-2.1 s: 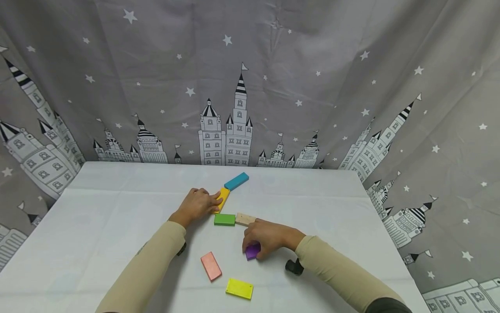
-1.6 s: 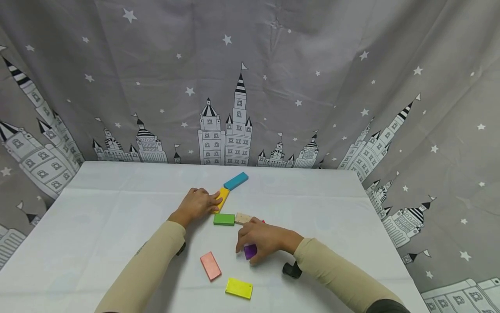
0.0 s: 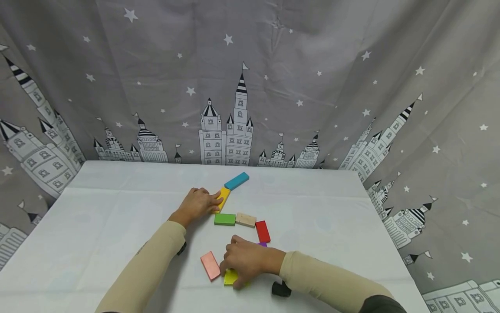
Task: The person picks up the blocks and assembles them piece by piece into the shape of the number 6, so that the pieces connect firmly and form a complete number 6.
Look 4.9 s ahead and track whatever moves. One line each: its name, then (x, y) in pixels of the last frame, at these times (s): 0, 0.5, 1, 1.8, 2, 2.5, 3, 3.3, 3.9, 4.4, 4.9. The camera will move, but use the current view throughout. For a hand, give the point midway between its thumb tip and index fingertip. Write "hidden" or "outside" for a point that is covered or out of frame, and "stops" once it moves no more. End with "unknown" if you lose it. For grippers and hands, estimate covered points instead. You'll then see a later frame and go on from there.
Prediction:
lemon-yellow block: (234, 278) (233, 265) (231, 259) (231, 255) stops
salmon-pink block: (210, 266) (210, 266) (210, 266) (210, 266) (210, 266) (210, 266) (210, 266) (210, 266) (211, 268) (208, 261) (206, 253)
right hand: (218, 281) (217, 267) (215, 261) (215, 259) (216, 259) (216, 258) (216, 257) (214, 257) (200, 268) (196, 263) (193, 256)

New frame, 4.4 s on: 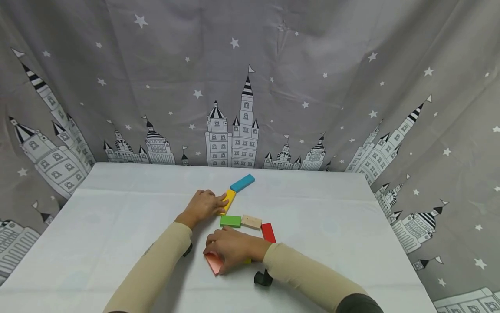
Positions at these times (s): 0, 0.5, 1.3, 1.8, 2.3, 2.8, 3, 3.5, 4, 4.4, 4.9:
lemon-yellow block: (248, 262) (248, 262) (248, 262) (248, 262) (248, 262) (248, 262) (248, 262) (248, 262) (237, 257) (237, 259) (240, 260)
salmon-pink block: (214, 262) (212, 254) (213, 251) stops
right hand: (202, 264) (199, 256) (200, 255) (201, 255) (212, 249) (221, 249) (224, 250) (227, 253) (227, 256) stops

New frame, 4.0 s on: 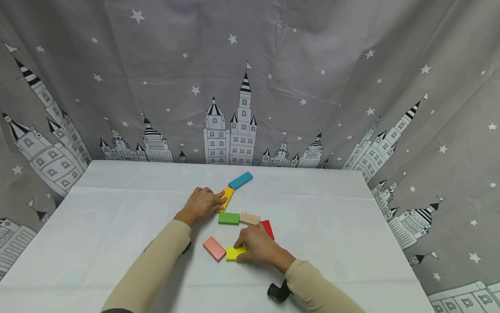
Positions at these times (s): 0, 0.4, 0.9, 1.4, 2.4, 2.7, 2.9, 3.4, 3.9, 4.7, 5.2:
salmon-pink block: (215, 249) (215, 249) (215, 249) (215, 249) (215, 248) (216, 248) (215, 247) (211, 242) (208, 235) (208, 228) (209, 224)
left hand: (216, 202) (217, 203) (215, 210) (205, 242) (207, 250) (207, 250) (207, 250) (203, 244) (199, 236) (199, 227) (200, 224)

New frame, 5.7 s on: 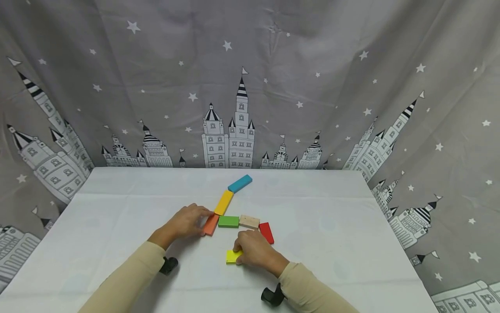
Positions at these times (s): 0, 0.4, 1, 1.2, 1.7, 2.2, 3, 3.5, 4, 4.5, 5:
lemon-yellow block: (234, 257) (234, 257) (234, 257) (234, 257) (235, 257) (236, 256) (237, 257) (236, 258) (229, 257) (221, 256) (216, 256)
left hand: (201, 224) (201, 222) (201, 220) (203, 218) (210, 216) stops
right hand: (225, 256) (225, 256) (225, 256) (225, 256) (225, 256) (226, 256) (228, 256) (226, 258) (219, 258) (211, 257) (205, 258)

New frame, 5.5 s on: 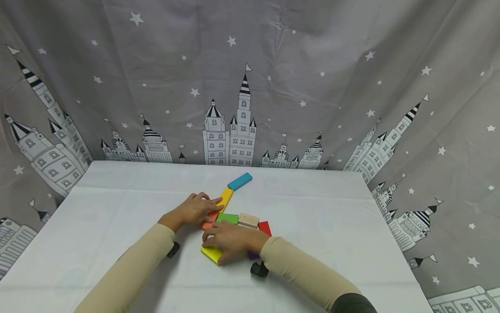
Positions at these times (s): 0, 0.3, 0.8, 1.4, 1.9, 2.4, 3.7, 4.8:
lemon-yellow block: (212, 254) (212, 254) (208, 250) (207, 245) stops
right hand: (200, 255) (201, 256) (197, 253) (195, 247) (195, 246) (194, 247) (225, 245) (246, 252)

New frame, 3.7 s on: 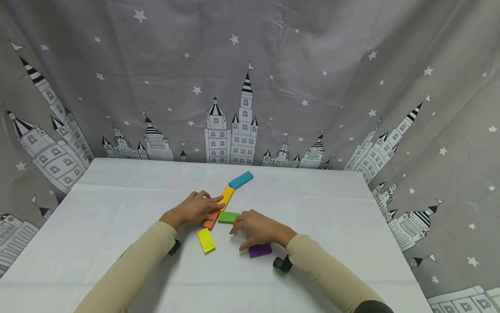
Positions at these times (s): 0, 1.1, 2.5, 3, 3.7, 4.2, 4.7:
purple block: (260, 250) (258, 248) (234, 252) (227, 254) (222, 255) stops
right hand: (226, 243) (247, 250) (223, 253) (215, 254) (211, 255) (211, 256) (229, 240)

